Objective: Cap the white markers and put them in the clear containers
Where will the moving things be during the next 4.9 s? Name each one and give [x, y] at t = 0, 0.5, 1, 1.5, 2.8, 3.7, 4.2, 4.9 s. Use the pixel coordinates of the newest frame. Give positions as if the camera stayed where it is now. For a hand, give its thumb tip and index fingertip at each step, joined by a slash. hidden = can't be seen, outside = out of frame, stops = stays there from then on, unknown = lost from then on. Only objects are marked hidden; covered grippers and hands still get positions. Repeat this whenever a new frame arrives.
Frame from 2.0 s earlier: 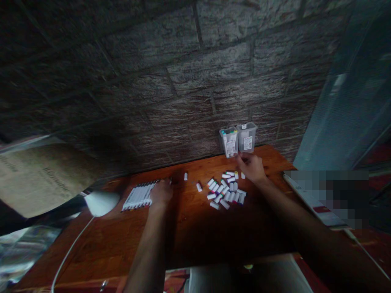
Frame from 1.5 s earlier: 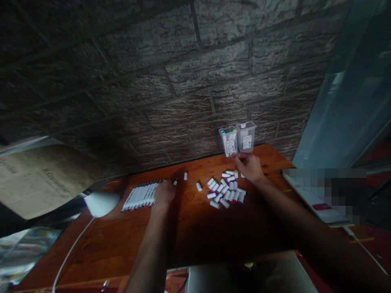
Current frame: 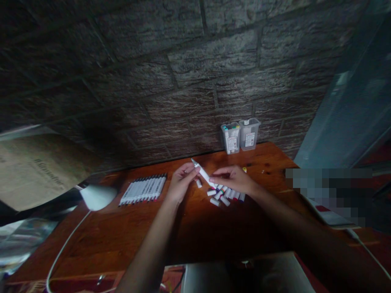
white dual-tip marker: [204, 174] [211, 162] [218, 158] [228, 150] [229, 150] [206, 170] [195, 170] [202, 168]
white marker cap: [185, 172] [185, 172] [185, 172] hidden [210, 176] [207, 178] stops
left hand: [200, 170]/[199, 169] [186, 166]/[186, 165] [189, 172]/[186, 167] [203, 157]/[205, 158] [212, 177]/[212, 177] [206, 171]/[206, 169] [192, 163]/[192, 172] [196, 165]/[198, 170]
right hand: [211, 182]/[209, 181] [213, 176]/[213, 174] [218, 168]/[218, 167] [227, 157]/[227, 159] [228, 157]/[230, 158] [210, 183]/[206, 179] [225, 175]/[222, 176] [221, 177]/[220, 176]

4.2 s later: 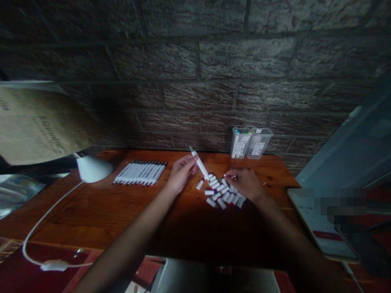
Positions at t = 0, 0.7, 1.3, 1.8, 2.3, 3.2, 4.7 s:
white dual-tip marker: [200, 164] [207, 163] [205, 174] [210, 177] [211, 175] [208, 168] [244, 162]
white cap with green end: [226, 176] [223, 176] [227, 167] [225, 162] [217, 165] [212, 163] [212, 167]
left hand: [199, 156]/[197, 165] [202, 160]/[202, 165] [207, 168]/[209, 166] [211, 172]/[212, 170] [213, 176]/[213, 171] [210, 168]/[210, 164] [215, 175]/[216, 167]
right hand: [228, 176]/[224, 177] [223, 177]/[221, 176] [229, 167]/[227, 163] [230, 163]/[228, 159] [222, 168]/[219, 164] [211, 179]/[221, 177] [242, 155]/[234, 160]

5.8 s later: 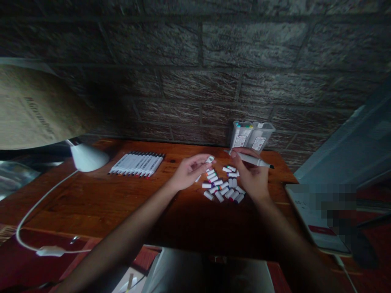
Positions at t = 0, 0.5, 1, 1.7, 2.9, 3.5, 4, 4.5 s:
white dual-tip marker: [250, 160] [243, 166] [262, 155] [257, 153] [251, 154] [256, 151] [241, 157] [231, 165]
white cap with green end: [210, 160] [212, 159] [212, 170] [210, 173] stops
left hand: [212, 166]/[213, 158] [211, 166]/[215, 159] [210, 166]/[214, 163] [203, 151]/[204, 156] [208, 165]/[207, 169] [210, 168]/[209, 171] [208, 166]/[207, 170] [206, 163]/[206, 167]
right hand: [235, 154]/[234, 151] [223, 164]/[221, 161] [248, 149]/[246, 147] [244, 148]/[242, 149] [242, 147]/[241, 162] [248, 145]/[243, 156] [235, 165]/[234, 159] [222, 174]/[220, 161]

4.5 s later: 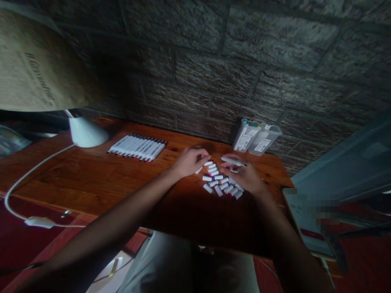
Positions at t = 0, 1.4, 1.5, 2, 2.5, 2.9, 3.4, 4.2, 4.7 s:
white dual-tip marker: [234, 162] [242, 156] [241, 157] [254, 154] [258, 155] [254, 155] [246, 161] [246, 159] [242, 161]
white cap with green end: [214, 183] [220, 160] [220, 160] [215, 154] [214, 155] [213, 158] [212, 161] stops
left hand: [210, 157]/[208, 161] [216, 159]/[217, 159] [219, 161]/[220, 160] [217, 156]/[216, 154] [217, 163]/[217, 155] [216, 164]/[215, 159] [214, 163]/[211, 164] [216, 165]/[218, 163] [214, 166]/[215, 164]
right hand: [224, 170]/[224, 157] [223, 165]/[230, 151] [223, 163]/[231, 150] [238, 152]/[239, 147] [246, 151]/[243, 155] [239, 155]/[237, 155] [230, 160]/[228, 161] [231, 160]/[230, 159] [227, 163]/[226, 162]

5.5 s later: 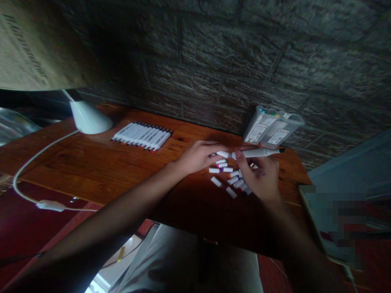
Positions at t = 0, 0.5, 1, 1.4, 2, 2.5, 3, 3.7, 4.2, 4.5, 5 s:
white dual-tip marker: [255, 153] [255, 153] [250, 155] [266, 150] [260, 157] [259, 152] [270, 151] [251, 155] [261, 154] [259, 153] [270, 145]
white cap with green end: [222, 154] [223, 154] [222, 154] [219, 148] [221, 150] [218, 145] [219, 148] [220, 147] [220, 149] [220, 148] [222, 146]
left hand: [226, 157]/[229, 154] [225, 157]/[228, 156] [225, 159]/[226, 157] [223, 151]/[223, 147] [224, 154]/[226, 151] [223, 149]/[223, 146] [222, 150]/[224, 148] [223, 151]/[224, 148] [223, 151]/[224, 150] [223, 150]/[222, 149] [225, 153]/[227, 145]
right hand: [237, 154]/[237, 153] [237, 155]/[237, 154] [235, 157]/[233, 155] [245, 154]/[244, 158] [240, 157]/[238, 156] [241, 155]/[241, 159] [250, 151]/[245, 155] [237, 158]/[235, 165] [241, 153]/[236, 150] [240, 156]/[238, 161] [261, 141]/[249, 147]

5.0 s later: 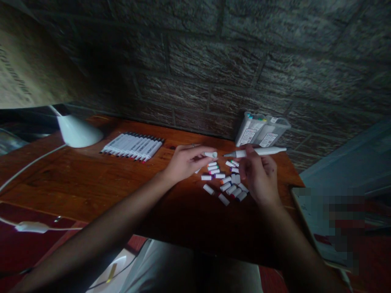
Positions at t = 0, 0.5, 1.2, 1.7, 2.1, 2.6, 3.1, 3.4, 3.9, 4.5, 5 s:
white dual-tip marker: [256, 152] [243, 156] [243, 156] [247, 160] [249, 164] [244, 165] [247, 159] [245, 158] [246, 160] [247, 161] [244, 166]
white cap with green end: [211, 155] [211, 160] [224, 165] [224, 159] [226, 166] [220, 161] [221, 155] [220, 156] [224, 162] [225, 162] [224, 168]
left hand: [214, 162]/[217, 154] [216, 166]/[220, 157] [220, 168]/[225, 161] [219, 161]/[221, 156] [221, 170]/[219, 179] [217, 160]/[214, 172] [218, 157]/[217, 163] [218, 165]/[219, 156] [222, 167]/[225, 158] [222, 162]/[223, 160] [218, 166]/[211, 177]
right hand: [247, 148]/[238, 155] [228, 155]/[226, 158] [243, 146]/[243, 167] [244, 151]/[252, 170] [246, 151]/[249, 171] [242, 153]/[243, 171] [242, 151]/[245, 167] [240, 149]/[245, 168] [239, 150]/[245, 170] [244, 147]/[248, 170] [240, 155]/[245, 173]

